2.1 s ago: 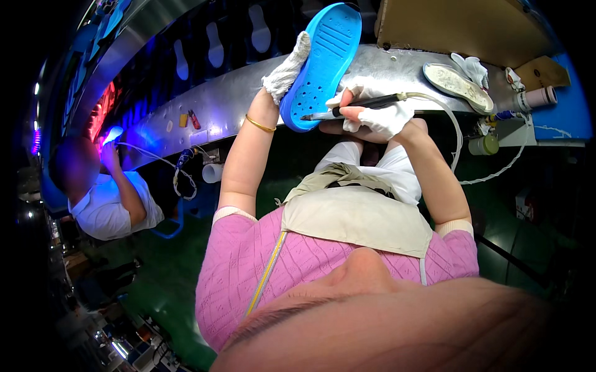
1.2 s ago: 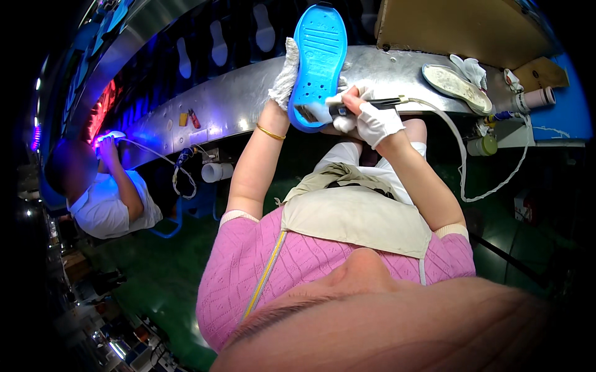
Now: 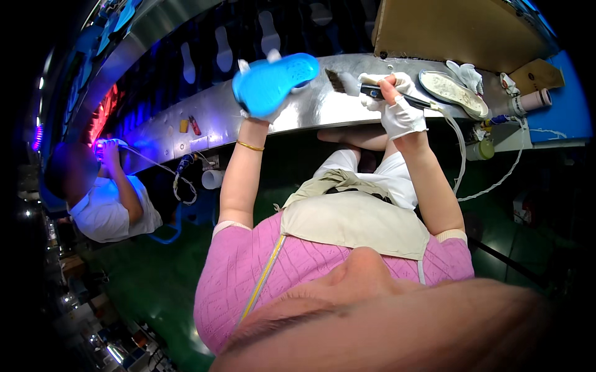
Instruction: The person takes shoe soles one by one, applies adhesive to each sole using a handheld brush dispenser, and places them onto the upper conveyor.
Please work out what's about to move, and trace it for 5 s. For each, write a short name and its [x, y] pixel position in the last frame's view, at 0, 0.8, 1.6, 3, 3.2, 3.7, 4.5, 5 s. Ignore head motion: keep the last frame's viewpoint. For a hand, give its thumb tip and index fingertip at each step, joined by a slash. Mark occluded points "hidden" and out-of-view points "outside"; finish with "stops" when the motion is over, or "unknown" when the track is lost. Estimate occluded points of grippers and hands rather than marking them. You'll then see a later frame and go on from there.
black brush dispenser with hose: [375, 92] [372, 104] [358, 133] [362, 131] [359, 126] [352, 119] [364, 102] [346, 121]
blue shoe sole: [274, 82] [341, 116] [320, 90] [319, 59] [315, 62] [343, 75] [333, 66] [330, 71]
left hand: [258, 72]/[300, 68] [304, 88]/[341, 85] [280, 74]/[322, 65] [273, 65]/[321, 51] [271, 63]/[318, 53] [311, 55]/[339, 67] [299, 58]/[336, 61] [294, 75]/[326, 68]
right hand: [378, 88]/[378, 88] [354, 106]/[362, 93] [344, 132]/[345, 124] [348, 137]/[349, 130] [351, 132]/[353, 124] [346, 131]/[343, 123] [349, 108]/[353, 106] [336, 120]/[341, 114]

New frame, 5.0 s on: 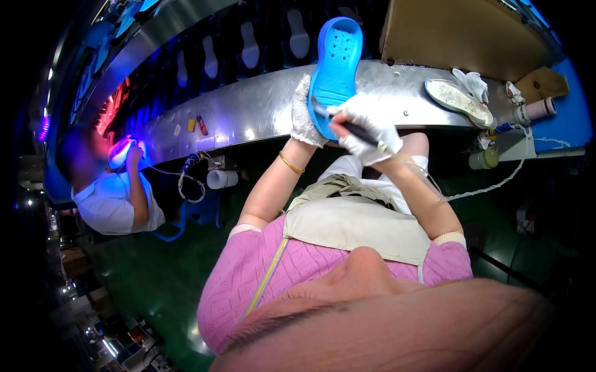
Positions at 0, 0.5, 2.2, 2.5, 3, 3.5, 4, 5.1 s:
black brush dispenser with hose: [350, 126] [393, 63] [403, 91] [406, 93] [403, 98] [400, 105] [380, 102] [374, 144]
blue shoe sole: [335, 76] [342, 105] outside outside outside hidden hidden hidden
blue shoe sole: hidden hidden outside outside outside [259, 132] [325, 132] [335, 139]
left hand: [300, 79]/[333, 73] [310, 97]/[352, 96] outside outside outside [233, 30]/[234, 67] [286, 93]/[340, 91] [297, 116]/[342, 118]
right hand: [340, 126]/[345, 119] [376, 65]/[381, 60] [395, 98]/[405, 100] [399, 97]/[405, 87] [398, 103]/[401, 92] [396, 104]/[401, 96] [370, 103]/[378, 93] [363, 147]/[368, 139]

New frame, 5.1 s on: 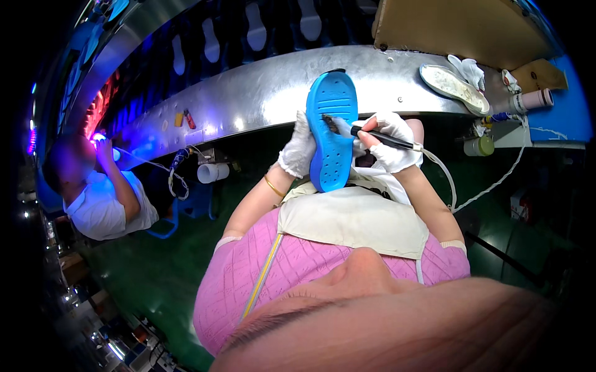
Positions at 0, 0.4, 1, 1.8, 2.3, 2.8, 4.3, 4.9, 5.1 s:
black brush dispenser with hose: [371, 135] [358, 137] [358, 118] [352, 110] [361, 83] [382, 87] [356, 126] [367, 118] [355, 125]
blue shoe sole: [332, 130] [316, 91] [279, 61] [328, 61] [324, 65] [298, 71] [314, 79] [318, 58] [314, 51]
left hand: [292, 108]/[337, 107] [275, 90]/[336, 81] [233, 83]/[303, 37] [315, 27]/[343, 41] [329, 35]/[335, 48] [279, 38]/[322, 49] [270, 62]/[320, 54] [268, 69]/[320, 44] [274, 61]/[323, 39]
right hand: [359, 138]/[365, 130] [345, 139]/[350, 131] [347, 121]/[352, 116] [348, 119]/[346, 116] [356, 94]/[357, 88] [373, 92]/[379, 80] [343, 134]/[342, 118] [356, 121]/[360, 115] [341, 129]/[341, 119]

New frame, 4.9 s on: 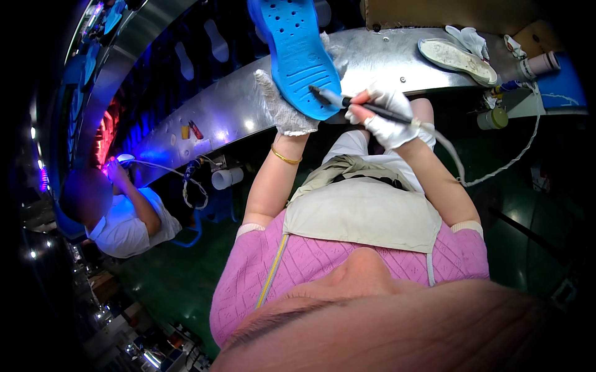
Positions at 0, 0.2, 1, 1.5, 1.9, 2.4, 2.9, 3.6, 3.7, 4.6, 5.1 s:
black brush dispenser with hose: [363, 107] [352, 116] [346, 101] [362, 83] [383, 61] [375, 90] [384, 75] [363, 73] [383, 37] [406, 58] [392, 63]
blue shoe sole: [298, 54] [290, 49] [325, 42] [348, 54] [345, 58] [332, 56] [330, 49] [319, 53] [326, 57] hidden hidden
left hand: [251, 74]/[302, 37] [253, 67]/[302, 32] [278, 25]/[312, 29] [324, 28]/[341, 44] [319, 31]/[345, 46] [302, 39]/[340, 45] [290, 44]/[333, 42] [287, 61]/[324, 51] [281, 60]/[334, 49] unknown
right hand: [352, 112]/[356, 105] [337, 122]/[336, 112] [343, 109]/[342, 103] [353, 98]/[351, 88] [372, 69]/[371, 61] [363, 96]/[365, 88] [373, 85]/[375, 73] [346, 82]/[350, 75] [363, 38]/[372, 33] [393, 65]/[400, 52] [379, 65]/[388, 53]

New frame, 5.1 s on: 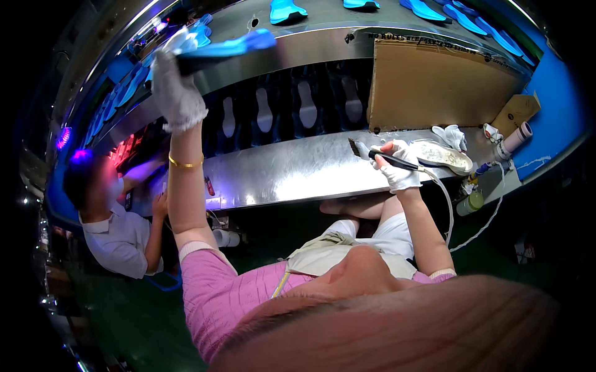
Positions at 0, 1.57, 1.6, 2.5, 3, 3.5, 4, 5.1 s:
black brush dispenser with hose: [385, 156] [343, 200] [344, 197] [347, 190] [354, 186] [349, 190] [355, 168] [357, 181]
blue shoe sole: [222, 50] [315, 204] [315, 202] [288, 149] [312, 144] [332, 150] [328, 154] [330, 182]
left hand: [162, 54]/[178, 39] [313, 188]/[342, 191] [321, 192]/[348, 199] [261, 159]/[309, 131] [278, 160]/[322, 134] [331, 131]/[338, 142] [331, 130]/[337, 141] [303, 161]/[334, 158]
right hand: [376, 157]/[383, 149] [357, 209]/[362, 205] [363, 208]/[367, 206] [346, 188]/[345, 186] [348, 193]/[351, 186] [348, 196]/[345, 191] [352, 178]/[353, 172] [346, 185]/[350, 176]

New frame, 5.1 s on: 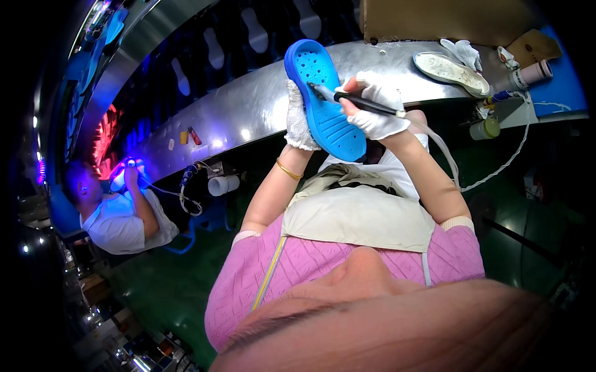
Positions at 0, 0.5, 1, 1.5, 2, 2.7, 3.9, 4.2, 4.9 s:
black brush dispenser with hose: [356, 100] [348, 128] [343, 126] [349, 113] [352, 133] [348, 111] [347, 103] [362, 70] [383, 49]
blue shoe sole: [323, 102] [305, 90] [303, 68] [292, 60] [283, 56] [334, 66] [323, 65] [326, 78] [326, 79]
left hand: [285, 83]/[325, 74] [267, 75]/[308, 63] [268, 88]/[316, 68] [262, 72]/[303, 49] [242, 69]/[293, 39] [293, 48]/[318, 58] [289, 69]/[320, 61] [285, 77]/[328, 71] [288, 80]/[333, 77]
right hand: [341, 106]/[346, 95] [337, 134]/[338, 125] [333, 132]/[334, 123] [342, 119]/[340, 114] [344, 136]/[346, 131] [342, 125]/[340, 115] [338, 108]/[340, 99] [351, 75]/[351, 69] [381, 56]/[380, 50]

